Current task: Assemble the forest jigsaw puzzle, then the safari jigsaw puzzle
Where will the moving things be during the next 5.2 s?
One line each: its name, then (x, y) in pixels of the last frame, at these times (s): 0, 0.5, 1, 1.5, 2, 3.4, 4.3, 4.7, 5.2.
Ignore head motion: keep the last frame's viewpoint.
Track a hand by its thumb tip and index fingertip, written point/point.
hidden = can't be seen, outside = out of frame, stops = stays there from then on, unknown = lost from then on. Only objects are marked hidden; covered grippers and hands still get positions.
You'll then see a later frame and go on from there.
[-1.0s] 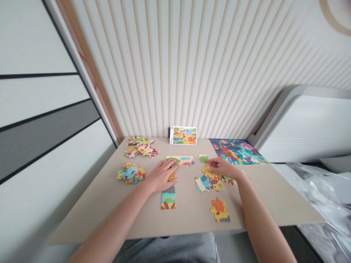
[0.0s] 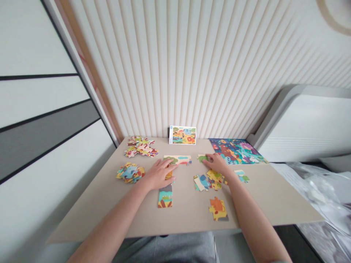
partly assembled safari puzzle border: (167, 177) (166, 177) (166, 177) (166, 177) (166, 177) (161, 177) stops
blue elephant edge puzzle piece: (201, 183) (201, 183) (202, 182) (200, 173) (196, 159) (190, 160) stops
right hand: (204, 161)/(206, 156) (205, 160)/(207, 155) (204, 182)/(200, 174) (203, 170)/(200, 164) (200, 159)/(200, 154) (193, 159)/(195, 155) (206, 161)/(204, 158) (218, 159)/(215, 158) (252, 173)/(250, 172)

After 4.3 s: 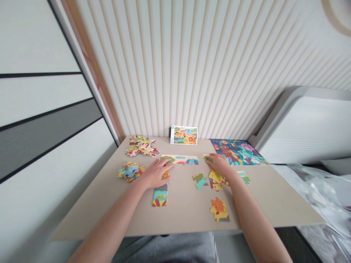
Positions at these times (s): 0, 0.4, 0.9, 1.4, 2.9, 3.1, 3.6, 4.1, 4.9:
pale blue cloud edge puzzle piece: (243, 178) (243, 178) (243, 178) (243, 176) (248, 174) (250, 172) (202, 156) (200, 160) (199, 161)
right hand: (208, 161)/(206, 158) (219, 160)/(217, 158) (253, 174)/(251, 173) (244, 178)/(244, 173) (251, 176)/(252, 171) (255, 173)/(253, 173) (206, 158)/(206, 160) (202, 161)/(203, 164) (204, 159)/(204, 163)

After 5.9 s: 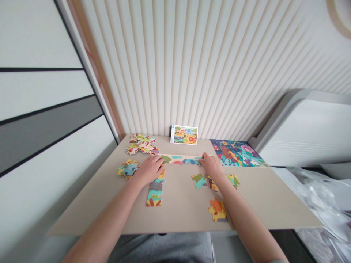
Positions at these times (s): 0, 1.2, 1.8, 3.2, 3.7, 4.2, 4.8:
left hand: (164, 166)/(166, 161) (164, 165)/(166, 161) (164, 165)/(166, 161) (167, 176)/(167, 161) (169, 174)/(170, 162) stops
right hand: (201, 161)/(204, 159) (208, 162)/(210, 155) (206, 161)/(204, 158) (212, 163)/(209, 162) (214, 160)/(211, 158) (217, 181)/(217, 172) (217, 180)/(217, 172)

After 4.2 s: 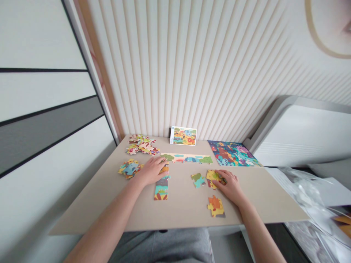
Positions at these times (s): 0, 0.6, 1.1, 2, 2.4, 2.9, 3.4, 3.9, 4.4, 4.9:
yellow puzzle piece with green spot: (213, 175) (213, 174) (218, 173) (232, 172) (251, 177) (242, 182) stops
yellow and red striped puzzle piece: hidden hidden (214, 177) (214, 177) (214, 177) (214, 177) (214, 177) (214, 177) (213, 176) (191, 194)
left hand: (167, 172)/(169, 163) (167, 172)/(169, 163) (159, 160)/(165, 154) (166, 164)/(170, 163) (166, 165)/(171, 164) (163, 164)/(169, 162) stops
right hand: (214, 180)/(215, 171) (215, 179)/(215, 171) (223, 173)/(225, 164) (238, 170)/(238, 166) (255, 176)/(254, 175) (241, 182)/(238, 179) (221, 207)/(217, 195) (222, 184)/(220, 178) (212, 177)/(214, 170) (203, 193)/(197, 183)

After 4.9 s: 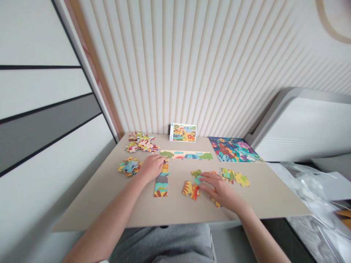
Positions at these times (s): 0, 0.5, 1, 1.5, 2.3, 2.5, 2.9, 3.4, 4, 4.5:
green and turquoise puzzle piece: (198, 176) (202, 172) (202, 172) (207, 170) (212, 164) (212, 164) (209, 165) stops
right hand: (203, 190)/(197, 180) (212, 179)/(210, 173) (205, 178)/(201, 166) (207, 170)/(207, 166) (212, 169)/(212, 163) (212, 168)/(212, 166) (212, 168)/(213, 162) (212, 168)/(213, 161) (212, 169)/(212, 164) (216, 166)/(217, 159)

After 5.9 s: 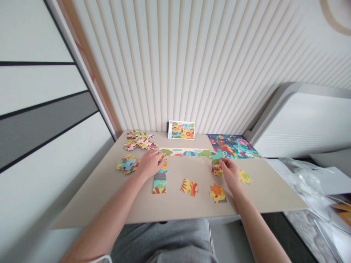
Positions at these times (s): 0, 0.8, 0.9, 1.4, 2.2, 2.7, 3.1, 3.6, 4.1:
yellow and red striped puzzle piece: (189, 187) (190, 187) (191, 184) (196, 177) stops
green and turquoise puzzle piece: (218, 156) (216, 158) (214, 158) (190, 176) (171, 183) stops
left hand: (163, 158)/(166, 157) (193, 214)/(193, 204) (197, 215)/(197, 203) (163, 186)/(168, 180) (160, 193)/(166, 185) stops
right hand: (220, 160)/(219, 161) (220, 160)/(219, 159) (219, 160)/(218, 159) (197, 181)/(195, 176) (177, 188)/(176, 185) (175, 191)/(174, 188) (175, 191)/(172, 190) (175, 193)/(170, 191) (199, 205)/(193, 200)

